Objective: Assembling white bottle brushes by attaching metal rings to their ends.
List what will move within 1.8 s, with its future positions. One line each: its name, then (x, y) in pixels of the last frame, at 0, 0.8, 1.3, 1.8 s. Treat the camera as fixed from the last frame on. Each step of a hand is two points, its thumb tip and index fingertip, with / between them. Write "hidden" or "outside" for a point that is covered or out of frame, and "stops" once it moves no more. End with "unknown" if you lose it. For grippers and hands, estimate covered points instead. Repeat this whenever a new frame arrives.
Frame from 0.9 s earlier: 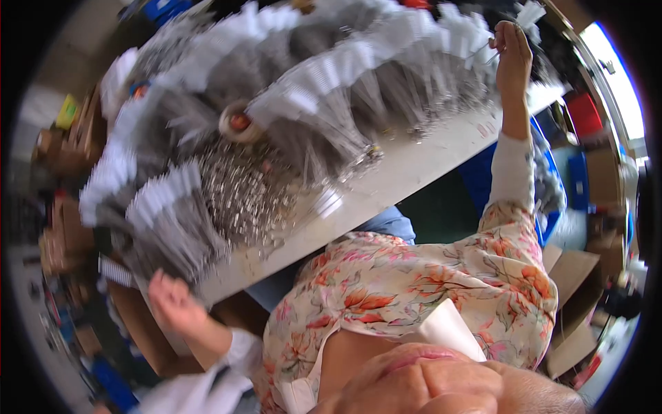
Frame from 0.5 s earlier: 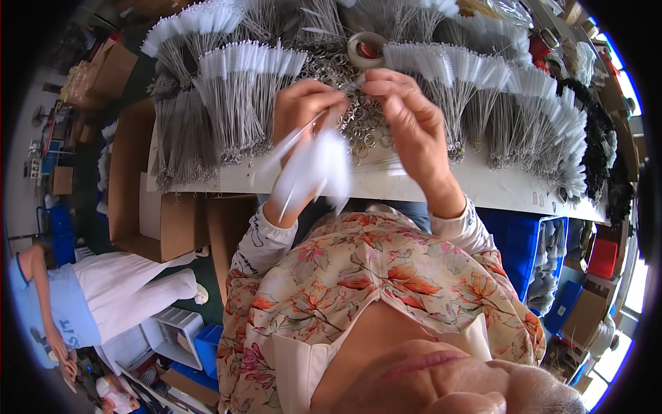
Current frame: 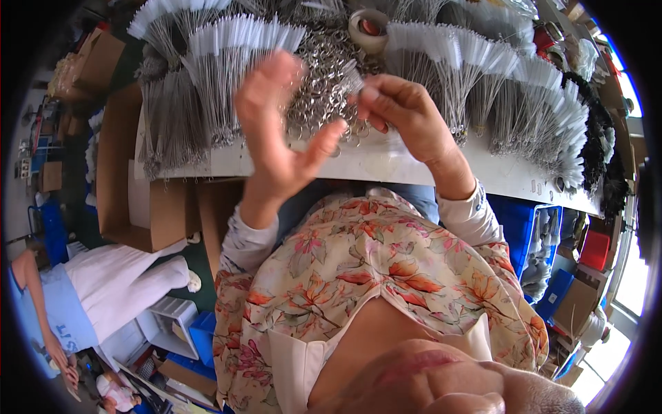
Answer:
small bunch of thin white brushes: (354, 83) (470, 171) (342, 142) (346, 135)
metal ring: hidden (308, 151) (300, 138) (315, 120)
left hand: (348, 127)/(289, 61) (302, 156)/(295, 154) (291, 132)/(298, 120) (303, 128)/(311, 99)
right hand: (367, 94)/(354, 102) (409, 168)/(407, 165) (331, 154)/(329, 146) (351, 120)/(340, 124)

